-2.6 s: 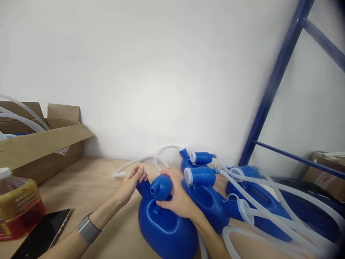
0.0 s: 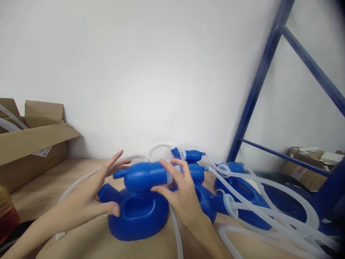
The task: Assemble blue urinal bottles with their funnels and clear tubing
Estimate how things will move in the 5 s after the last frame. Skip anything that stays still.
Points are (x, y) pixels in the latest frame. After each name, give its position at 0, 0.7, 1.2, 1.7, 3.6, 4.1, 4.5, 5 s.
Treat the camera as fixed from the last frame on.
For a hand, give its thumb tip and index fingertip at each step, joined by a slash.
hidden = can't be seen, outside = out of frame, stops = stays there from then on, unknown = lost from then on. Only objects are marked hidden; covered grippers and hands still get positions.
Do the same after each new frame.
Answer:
blue funnel with handle: (144, 177) (133, 197) (139, 223) (123, 211) (108, 216) (107, 230) (123, 229) (138, 228)
translucent funnel lid: (170, 173) (148, 182) (155, 209) (173, 191) hidden hidden (147, 206) (147, 206)
white plastic ring: hidden hidden hidden (142, 202) (129, 209) (130, 221) (147, 190) (160, 189)
left hand: (123, 203)/(125, 158) (141, 204)/(144, 178) (140, 232)/(149, 213) (124, 230)/(132, 188) (107, 229)/(118, 203) (108, 242)/(128, 214) unknown
right hand: (153, 186)/(158, 161) (156, 186)/(155, 174) (141, 213)/(136, 196) (159, 200)/(153, 188) (119, 239)/(127, 225) (129, 228)/(138, 215) (147, 196)/(149, 196) (154, 200)/(151, 196)

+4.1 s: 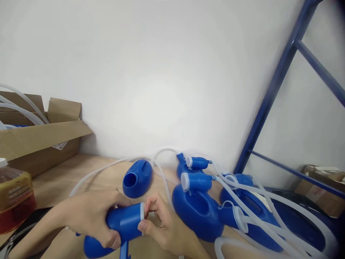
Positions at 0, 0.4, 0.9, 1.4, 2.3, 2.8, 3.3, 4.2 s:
blue urinal bottle: (138, 178) (138, 178) (138, 178) (138, 178) (142, 176) (147, 182) (149, 187) (148, 185)
blue funnel with handle: (121, 224) (133, 226) (144, 228) stops
white plastic ring: hidden (117, 199) (115, 204) (109, 208) (134, 180) (141, 190) (149, 201) (147, 202)
white plastic ring: (142, 218) (158, 192) (165, 193) (166, 196) (164, 204) (163, 212) stops
right hand: (138, 226)/(145, 215) (155, 197)/(156, 198) (157, 204)/(154, 199) (159, 202)/(157, 204) (154, 205)/(153, 206) (152, 198)/(155, 179) (151, 204)/(151, 186) unknown

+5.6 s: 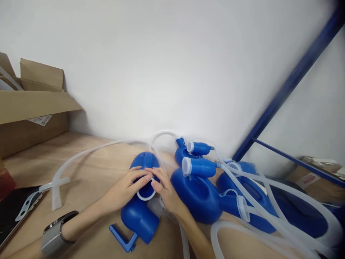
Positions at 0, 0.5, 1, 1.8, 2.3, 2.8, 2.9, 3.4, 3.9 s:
blue urinal bottle: (145, 169) (140, 165) (128, 159) stops
blue funnel with handle: (139, 219) (139, 219) (138, 218) (135, 216) (120, 165) (138, 192) (142, 198) (145, 199) (130, 162)
translucent funnel lid: (156, 208) (156, 208) (156, 208) (154, 207) (154, 207) (172, 184) (174, 185) (183, 189) (157, 150)
white plastic ring: (146, 189) (132, 168) (121, 161) stops
white plastic ring: (163, 203) (164, 201) (165, 200) hidden (143, 164) (167, 192) hidden hidden hidden
left hand: (151, 176)/(155, 176) (137, 159)/(140, 157) unknown
right hand: (151, 180)/(145, 168) (148, 202)/(155, 172) (159, 215)/(151, 186) (148, 220)/(155, 172) (153, 226)/(148, 198) (156, 198)/(158, 158) (151, 208)/(161, 158) (153, 210)/(179, 151) (151, 188)/(154, 180)

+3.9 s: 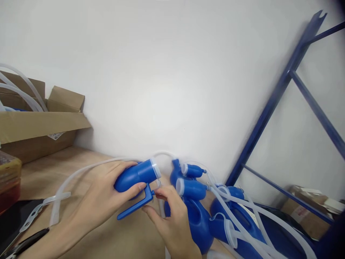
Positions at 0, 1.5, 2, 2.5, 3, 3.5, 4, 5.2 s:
blue urinal bottle: (132, 175) (132, 175) (132, 175) (132, 175) (132, 175) (130, 179) (125, 188) (133, 195)
blue funnel with handle: (136, 177) (138, 190) (120, 218) (115, 217) (122, 207) (109, 216) stops
clear tubing with end cap: (129, 159) (129, 159) (129, 159) (129, 158) (128, 157) (104, 160) (113, 160) (126, 157)
translucent funnel lid: (156, 169) (154, 182) (131, 204) (128, 200) (134, 198) (121, 213) stops
left hand: (143, 180)/(138, 165) (148, 198)/(143, 175) unknown
right hand: (149, 202)/(152, 194) (152, 207)/(154, 207) (137, 223)/(137, 209) (135, 235)/(132, 218) (137, 225)/(139, 217) (142, 190)/(145, 176) (127, 201)/(132, 185) (141, 185)/(146, 178)

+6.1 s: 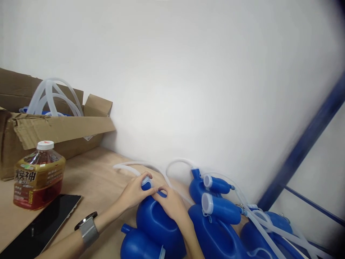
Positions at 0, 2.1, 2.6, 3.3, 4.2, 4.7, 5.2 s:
blue urinal bottle: (159, 222) (165, 216) stops
blue funnel with handle: (140, 247) (181, 222) (278, 236) (259, 227) outside (256, 247) (313, 231)
clear tubing with end cap: (148, 165) (175, 178) (186, 180) (176, 175) (172, 176) (171, 179) (176, 182)
translucent funnel lid: (162, 253) (229, 239) outside (315, 233) (326, 252) outside outside
left hand: (156, 185)/(153, 180) (134, 209)/(139, 195) (194, 214)/(199, 202) (192, 213)/(193, 205) (211, 258)/(204, 243) (212, 231)/(208, 214) unknown
right hand: (153, 190)/(155, 190) (200, 248)/(191, 196) (289, 217)/(264, 192) (273, 221)/(264, 203) outside/(286, 239) (259, 223)/(254, 212) (313, 215)/(322, 209)

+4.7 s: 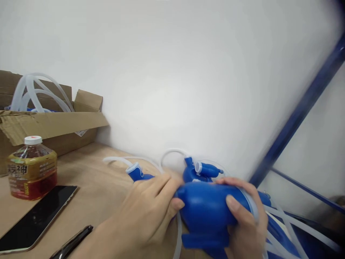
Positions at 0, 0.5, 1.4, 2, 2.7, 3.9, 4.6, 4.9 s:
blue funnel with handle: (210, 206) (252, 188) (261, 192) (257, 192) (257, 197) (289, 219) (230, 224) (225, 219)
clear tubing with end cap: (150, 161) (160, 166) (174, 172) (174, 172) (172, 173) (181, 174) (187, 173) (182, 169)
translucent funnel lid: (252, 207) (307, 213) (319, 216) (315, 213) (315, 213) outside (251, 202) (240, 196)
small metal hose clamp: hidden outside outside outside (138, 236) (157, 230) (202, 233) (199, 224)
right hand: (224, 192)/(224, 185) (272, 182)/(280, 177) (278, 186)/(289, 182) (275, 187)/(281, 180) (275, 188)/(277, 180) (301, 201)/(295, 189) (230, 202)/(225, 187) (220, 196)/(216, 182)

